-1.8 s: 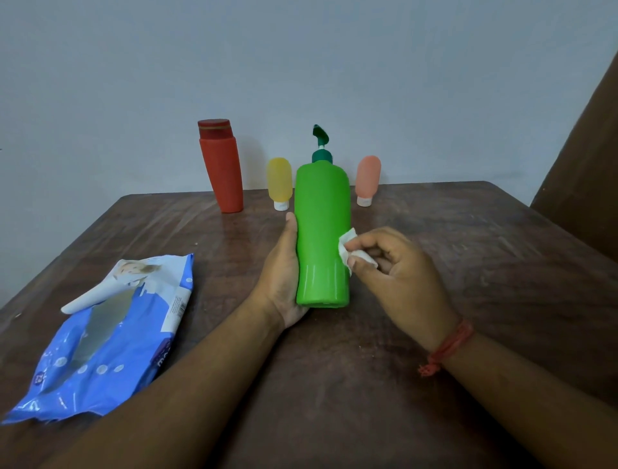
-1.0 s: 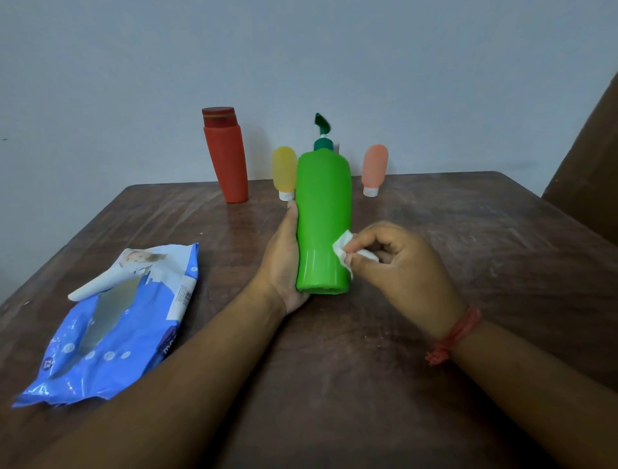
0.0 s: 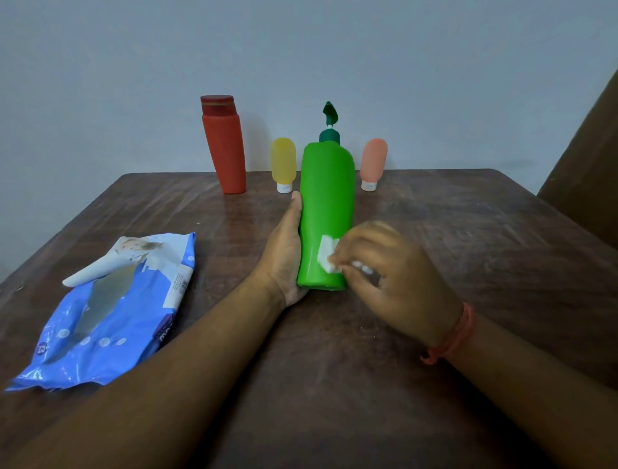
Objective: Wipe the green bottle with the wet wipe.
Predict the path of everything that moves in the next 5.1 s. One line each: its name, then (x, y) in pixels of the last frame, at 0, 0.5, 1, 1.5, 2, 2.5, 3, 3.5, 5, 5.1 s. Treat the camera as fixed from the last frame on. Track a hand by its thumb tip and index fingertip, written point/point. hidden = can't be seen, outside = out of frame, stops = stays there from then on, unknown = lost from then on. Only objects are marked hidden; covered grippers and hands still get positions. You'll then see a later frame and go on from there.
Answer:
green pump bottle: (326, 211) (335, 210) (331, 213) (329, 217) (319, 219) (320, 216) (304, 214) (309, 221) (321, 216) (323, 214)
white wet wipe: (329, 253) (333, 231) (320, 270) (312, 274) (322, 250) (330, 244) (321, 261) (315, 260) (315, 253) (315, 251)
left hand: (298, 195)/(340, 210) (328, 202)/(335, 204) (332, 202)/(334, 205) (317, 198)/(356, 226) (300, 198)/(344, 216) (296, 194)/(345, 206) (279, 197)/(333, 207) (285, 201)/(337, 217) (300, 196)/(354, 213) (302, 196)/(352, 211)
right hand: (343, 260)/(335, 260) (352, 235)/(337, 225) (341, 270)/(316, 272) (342, 277)/(321, 274) (346, 258)/(325, 249) (351, 250)/(334, 244) (341, 261)/(326, 255) (323, 249)/(328, 258) (336, 244)/(320, 242) (341, 242)/(324, 237)

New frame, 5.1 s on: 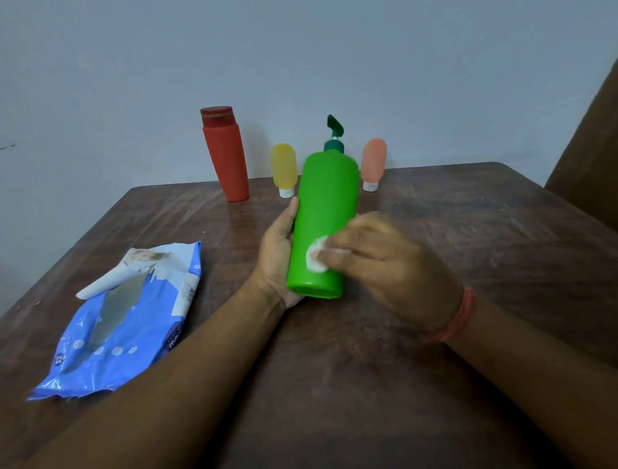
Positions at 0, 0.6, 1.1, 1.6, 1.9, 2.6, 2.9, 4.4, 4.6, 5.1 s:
green pump bottle: (323, 218) (354, 239) (345, 235) (340, 232) (358, 239) (358, 247) (342, 223) (344, 236) (341, 233) (349, 230)
white wet wipe: (316, 254) (400, 187) (376, 199) (347, 224) (389, 179) (353, 212) (310, 286) (394, 250) (410, 202) (387, 224)
left hand: (302, 201)/(352, 213) (339, 212)/(388, 235) (328, 208)/(381, 223) (322, 203)/(372, 214) (346, 212)/(392, 238) (338, 201)/(387, 233) (312, 191)/(368, 227) (323, 202)/(378, 230) (322, 199)/(370, 224) (322, 214)/(329, 218)
right hand: (341, 245)/(324, 240) (408, 190)/(401, 180) (389, 211)/(377, 197) (371, 223)/(351, 222) (411, 187)/(395, 171) (372, 225)/(351, 207) (335, 289)/(305, 284) (384, 218)/(382, 239) (418, 188)/(409, 189) (390, 208)/(383, 202)

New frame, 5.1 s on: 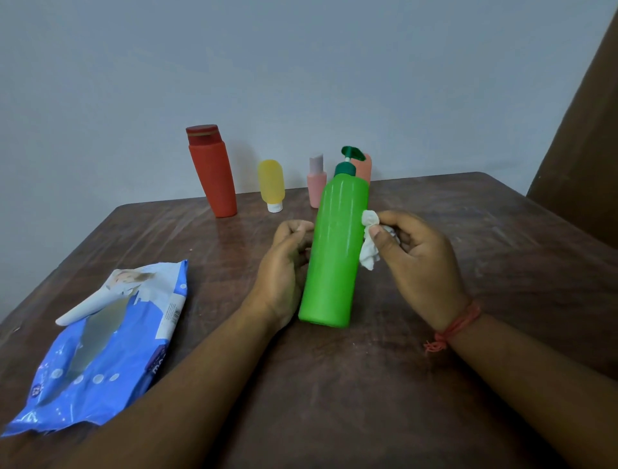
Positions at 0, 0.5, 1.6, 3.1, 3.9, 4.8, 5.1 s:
green pump bottle: (335, 246) (334, 243) (356, 254) (370, 259) (328, 243) (341, 251) (342, 254)
white wet wipe: (371, 240) (363, 240) (392, 183) (438, 174) (363, 215) (377, 209) (373, 208)
left hand: (307, 230)/(315, 234) (312, 222)/(344, 229) (339, 224)/(370, 245) (353, 233)/(382, 260) (305, 217)/(364, 239) (323, 223)/(375, 252) (324, 225)/(374, 257)
right hand: (373, 224)/(366, 218) (366, 231)/(356, 218) (415, 189)/(398, 174) (419, 172)/(428, 169) (375, 226)/(366, 216) (395, 214)/(379, 200) (392, 215)/(369, 204)

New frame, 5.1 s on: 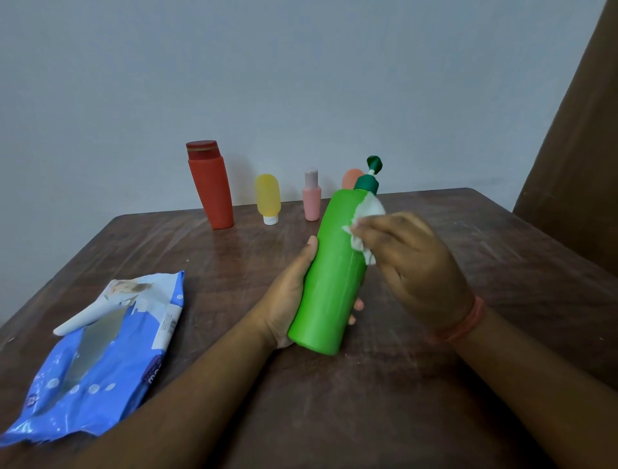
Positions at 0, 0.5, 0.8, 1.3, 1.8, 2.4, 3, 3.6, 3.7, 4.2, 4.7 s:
green pump bottle: (335, 266) (348, 267) (349, 268) (353, 269) (341, 249) (336, 247) (338, 251) (341, 263) (332, 262) (337, 259) (338, 268)
white wet wipe: (365, 222) (371, 219) (365, 218) (360, 214) (328, 277) (312, 310) (316, 283) (367, 223) (347, 247) (380, 218) (385, 212)
left hand: (318, 238)/(366, 269) (336, 242)/(361, 256) (337, 242)/(361, 246) (327, 236)/(364, 240) (298, 234)/(354, 246) (306, 237)/(351, 252) (318, 242)/(356, 263) (320, 245)/(362, 261) (314, 242)/(357, 256) (315, 241)/(364, 255) (320, 247)/(370, 266)
right hand: (382, 230)/(361, 219) (387, 222)/(366, 208) (378, 227)/(357, 215) (383, 218)/(363, 208) (344, 276)/(328, 270) (329, 303)/(310, 301) (337, 278)/(315, 272) (381, 228)/(371, 217) (363, 247)/(354, 241) (387, 224)/(381, 215) (397, 220)/(390, 199)

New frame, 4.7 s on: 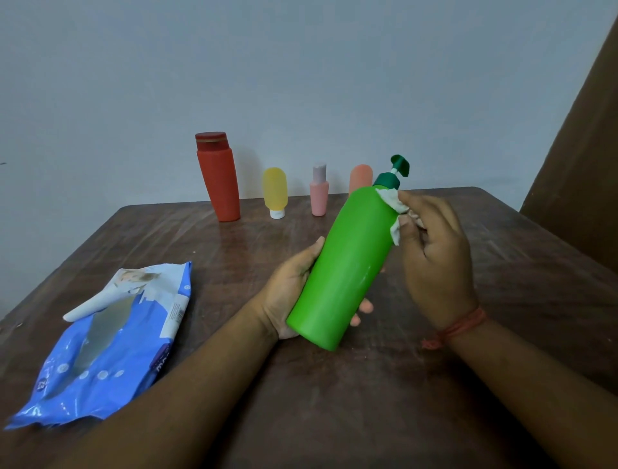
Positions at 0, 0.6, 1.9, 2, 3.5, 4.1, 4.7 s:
green pump bottle: (348, 263) (332, 249) (331, 239) (324, 237) (349, 262) (307, 236) (308, 234)
white wet wipe: (396, 208) (367, 247) (324, 276) (331, 251) (388, 208) (316, 289) (317, 287)
left hand: (330, 241)/(379, 262) (314, 231)/(360, 247) (302, 230)/(340, 241) (297, 228)/(336, 236) (329, 238)/(363, 263) (283, 227)/(327, 239) (280, 226)/(333, 238)
right hand: (408, 216)/(402, 194) (363, 243)/(367, 241) (342, 277)/(328, 275) (350, 257)/(334, 251) (400, 216)/(393, 200) (334, 291)/(326, 292) (334, 281)/(325, 289)

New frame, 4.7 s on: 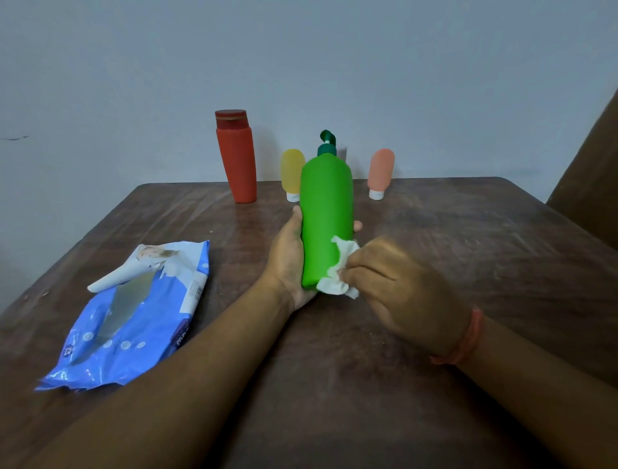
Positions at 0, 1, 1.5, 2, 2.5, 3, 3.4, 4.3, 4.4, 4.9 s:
green pump bottle: (326, 217) (331, 216) (336, 216) (334, 212) (366, 224) (386, 242) (383, 255) (329, 204) (343, 208) (360, 209)
white wet wipe: (337, 270) (324, 258) (323, 259) (322, 255) (389, 210) (444, 185) (403, 196) (348, 248) (366, 237) (392, 236)
left hand: (299, 207)/(352, 222) (311, 213)/(347, 232) (319, 217)/(351, 239) (313, 208)/(366, 229) (338, 211)/(390, 229) (359, 224)/(411, 252) (369, 227)/(406, 262) (300, 199)/(355, 212) (314, 203)/(361, 212) (322, 210)/(353, 207)
right hand: (355, 264)/(344, 272) (334, 259)/(333, 266) (332, 252)/(334, 261) (340, 245)/(337, 255) (405, 210)/(398, 211) (456, 184)/(449, 176) (422, 196)/(407, 182) (359, 250)/(355, 246) (375, 234)/(371, 231) (391, 222)/(397, 215)

